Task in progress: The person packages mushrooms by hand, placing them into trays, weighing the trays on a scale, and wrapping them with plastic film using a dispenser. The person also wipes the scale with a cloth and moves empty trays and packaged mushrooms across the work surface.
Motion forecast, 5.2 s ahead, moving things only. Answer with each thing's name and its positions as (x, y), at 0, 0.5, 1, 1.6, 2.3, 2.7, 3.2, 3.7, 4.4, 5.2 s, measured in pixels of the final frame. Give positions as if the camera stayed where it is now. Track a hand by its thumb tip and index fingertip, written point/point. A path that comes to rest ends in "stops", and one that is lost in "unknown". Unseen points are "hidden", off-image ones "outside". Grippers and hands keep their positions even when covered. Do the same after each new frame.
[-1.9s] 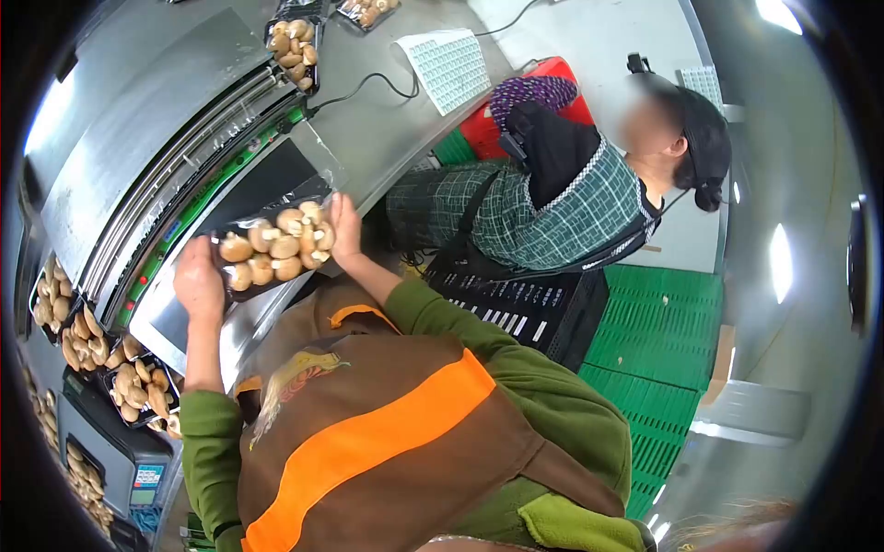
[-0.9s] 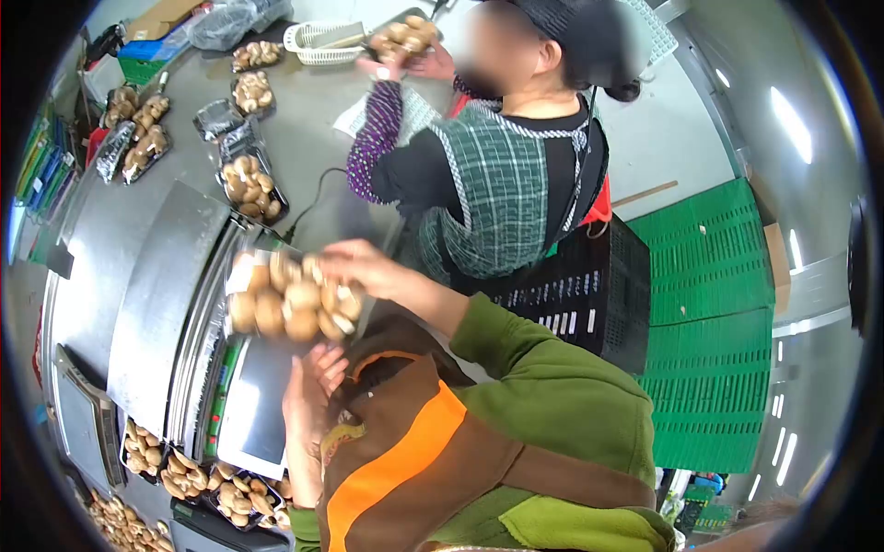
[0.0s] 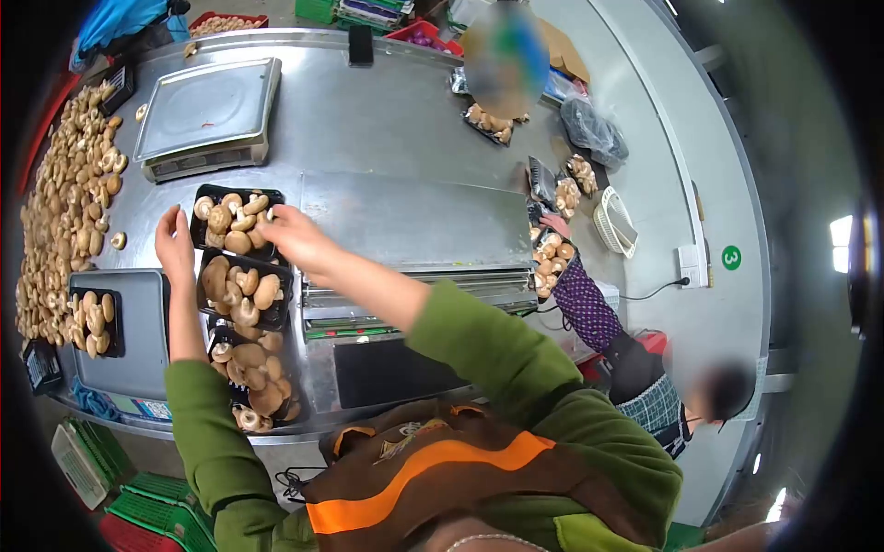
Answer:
black tray of mushrooms: (243, 290) (242, 288) (229, 277) (435, 229) (437, 222) (437, 222) (437, 222) (437, 222) (437, 222) (444, 248)
single brown mushroom: hidden hidden hidden hidden (388, 245) (385, 224) (419, 207) (415, 203) (415, 203) hidden
clear plastic wrapping film: hidden hidden hidden hidden (448, 296) (447, 290) (450, 289) (448, 296) (462, 187) (480, 252)
left hand: (179, 214)/(175, 211) (196, 263)/(198, 266) (171, 251)/(174, 253) (390, 217)/(379, 220) (389, 289)/(368, 279) (393, 239)/(378, 215) (411, 212)/(399, 207) (391, 286)/(362, 297) (422, 157)/(414, 160) (434, 260)/(411, 215)
right hand: (266, 227)/(274, 212) (269, 276)/(268, 272) (280, 246)/(280, 243) (464, 200)/(470, 200) (499, 286)/(506, 291) (507, 284)/(513, 288) (507, 286)/(513, 289) (501, 282)/(503, 290) (518, 171)/(501, 173) (498, 256)/(496, 257)

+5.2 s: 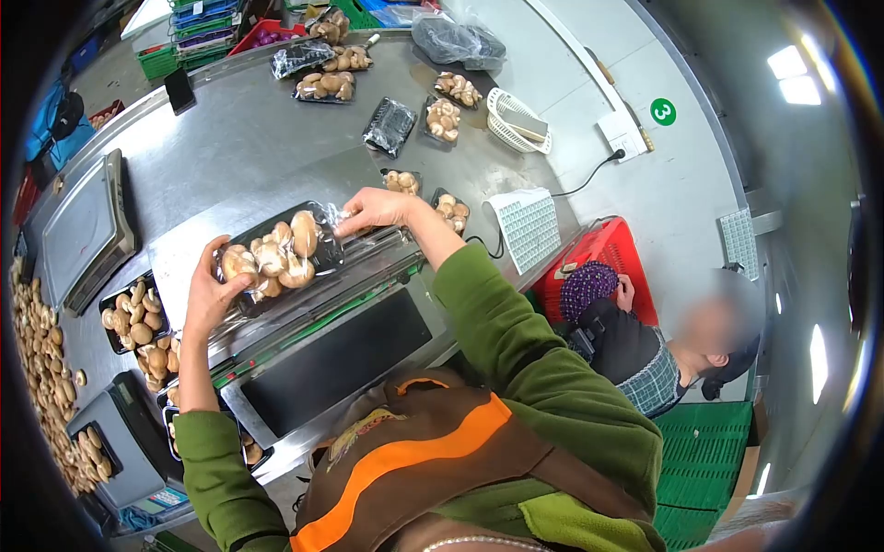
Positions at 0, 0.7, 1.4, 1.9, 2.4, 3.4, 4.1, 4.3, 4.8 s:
black tray of mushrooms: (276, 255) (325, 344) (364, 360) (375, 422) (403, 451) (479, 227) stops
black tray of mushrooms: (134, 313) (134, 313) (134, 313) (134, 313) (134, 313) (134, 313) (97, 309) (134, 266) (276, 234)
clear plastic wrapping film: (311, 241) (375, 330) hidden hidden hidden hidden hidden hidden hidden
left hand: (253, 281)/(226, 245) (255, 358)/(268, 379) (315, 351)/(307, 360) (408, 429)/(405, 422) (477, 447)/(479, 419) (122, 351)/(109, 349) (103, 332)/(65, 314) (136, 297)/(87, 273) (261, 271)/(204, 245)
right hand: (338, 233)/(344, 233) (401, 304)/(396, 322) (438, 336)/(436, 346) (406, 429)/(396, 429) (488, 368)/(465, 358) (162, 321)/(158, 310) (107, 294)/(124, 267) (150, 247)/(158, 227) (320, 205)/(328, 200)

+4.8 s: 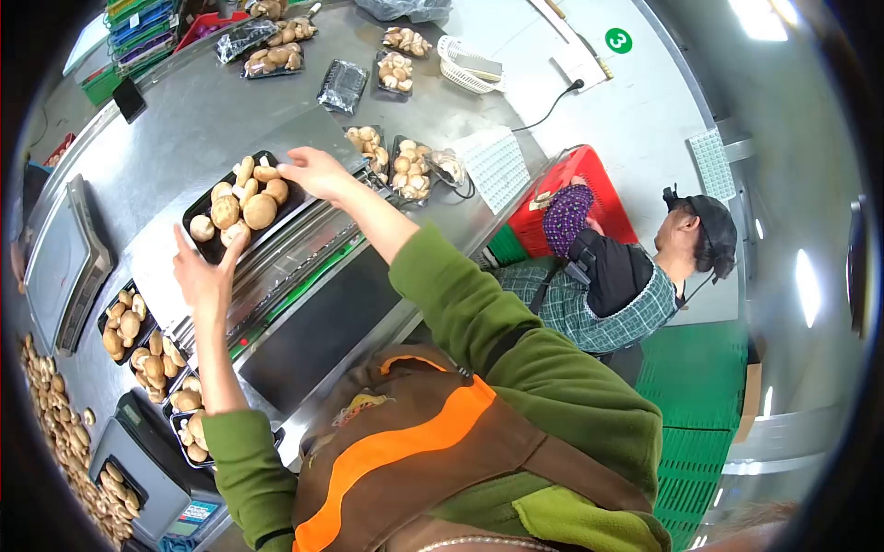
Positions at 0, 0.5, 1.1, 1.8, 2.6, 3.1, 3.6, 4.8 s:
black tray of mushrooms: (245, 204) (239, 208) (239, 208) (256, 229) (274, 249) (348, 325) (376, 333) (416, 123)
clear plastic wrapping film: hidden (274, 264) (214, 173) (253, 230) (276, 253) hidden hidden hidden
left hand: (235, 242)/(174, 231) (214, 304)/(216, 324) (167, 196)/(171, 192) (211, 263)/(198, 250) (198, 281)/(212, 296) (283, 341)/(287, 360) (352, 318)/(357, 313) (210, 440)/(205, 427)
right hand: (284, 166)/(291, 162) (334, 204)/(351, 216) (256, 102)/(242, 124) (289, 187)/(300, 188) (335, 189)/(328, 207) (411, 285)/(415, 291) (430, 309)/(420, 307) (321, 218)/(297, 230)

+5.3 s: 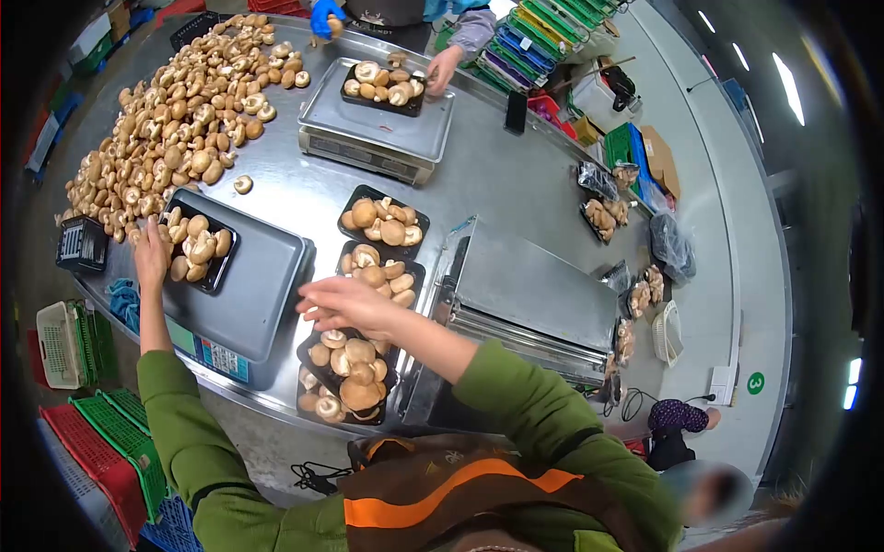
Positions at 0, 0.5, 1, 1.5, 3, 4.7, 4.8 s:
black tray of mushrooms: (196, 247) (233, 260) (492, 278) (566, 309) (552, 295) (535, 432) (557, 463)
left hand: (153, 221)/(151, 223) (180, 234)/(186, 244) (441, 239)/(426, 240) (542, 291)/(521, 283) (571, 317)/(564, 268) (532, 397)/(531, 392) (570, 426)/(562, 423)
right hand: (309, 294)/(302, 294) (261, 271)/(275, 256) (549, 295)/(542, 282) (605, 323)/(600, 316) (597, 270)/(582, 279) (604, 457)/(604, 461) (621, 485)/(619, 493)

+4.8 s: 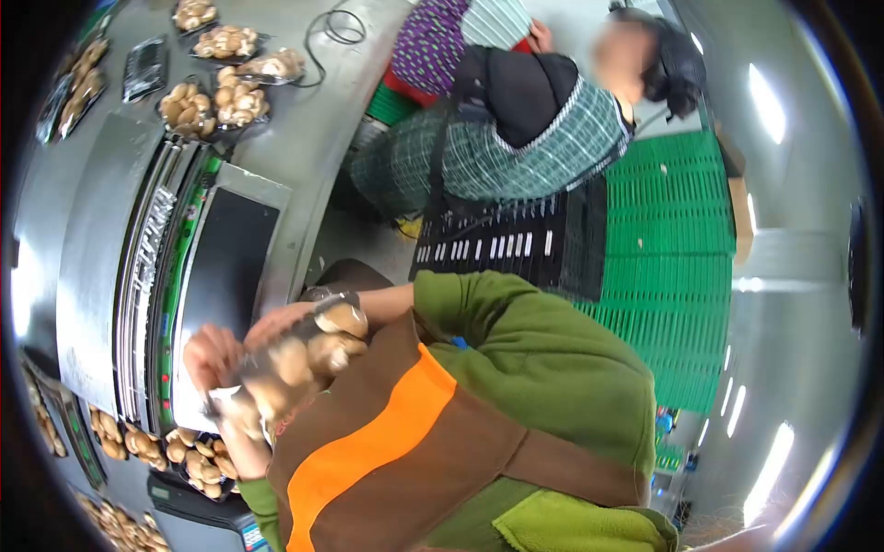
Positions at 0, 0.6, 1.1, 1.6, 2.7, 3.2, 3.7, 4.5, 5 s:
black tray of mushrooms: (287, 366) (256, 262) outside outside outside outside hidden hidden hidden
black tray of mushrooms: hidden hidden hidden (83, 327) (85, 304) (85, 304) (82, 306) (135, 327) (239, 333)
clear plastic wrapping film: hidden hidden hidden hidden (132, 331) (29, 306) (88, 293) (135, 326) hidden
left hand: (218, 368)/(221, 356) (224, 321)/(260, 300) (92, 394)/(74, 435) (76, 369)/(57, 403) (129, 396)/(142, 407) unknown
right hand: (333, 381)/(355, 383) (272, 204)/(264, 205) (58, 240)/(63, 237) (41, 306)/(42, 302) (132, 240)/(152, 235) unknown

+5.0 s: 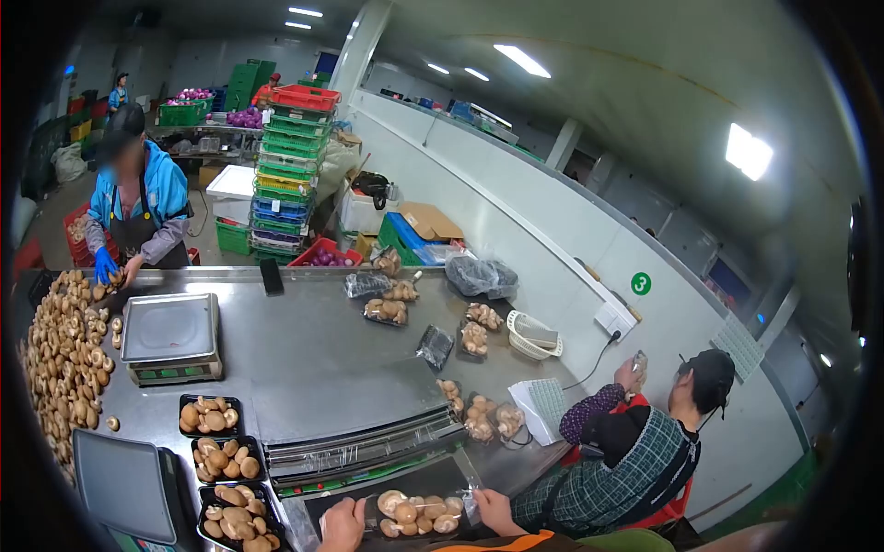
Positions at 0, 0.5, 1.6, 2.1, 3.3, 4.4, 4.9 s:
black tray of mushrooms: (420, 512) (451, 514) (500, 370) hidden hidden hidden hidden
black tray of mushrooms: (209, 415) (209, 415) (209, 415) (212, 412) (364, 392) (379, 391) (378, 392)
clear plastic wrapping film: hidden hidden hidden hidden hidden (373, 351) (380, 396)
left hand: (361, 503)/(353, 509) (422, 507)/(420, 496) (367, 506)/(372, 505) (180, 406)/(173, 404) (350, 389)/(329, 390) (329, 342)/(331, 339) (340, 376)/(334, 385)
right hand: (475, 490)/(475, 500) (431, 509)/(431, 512) (499, 402)/(475, 403) (214, 389)/(225, 389) (378, 379)/(388, 375) (416, 319)/(397, 320) (391, 358)/(392, 377)

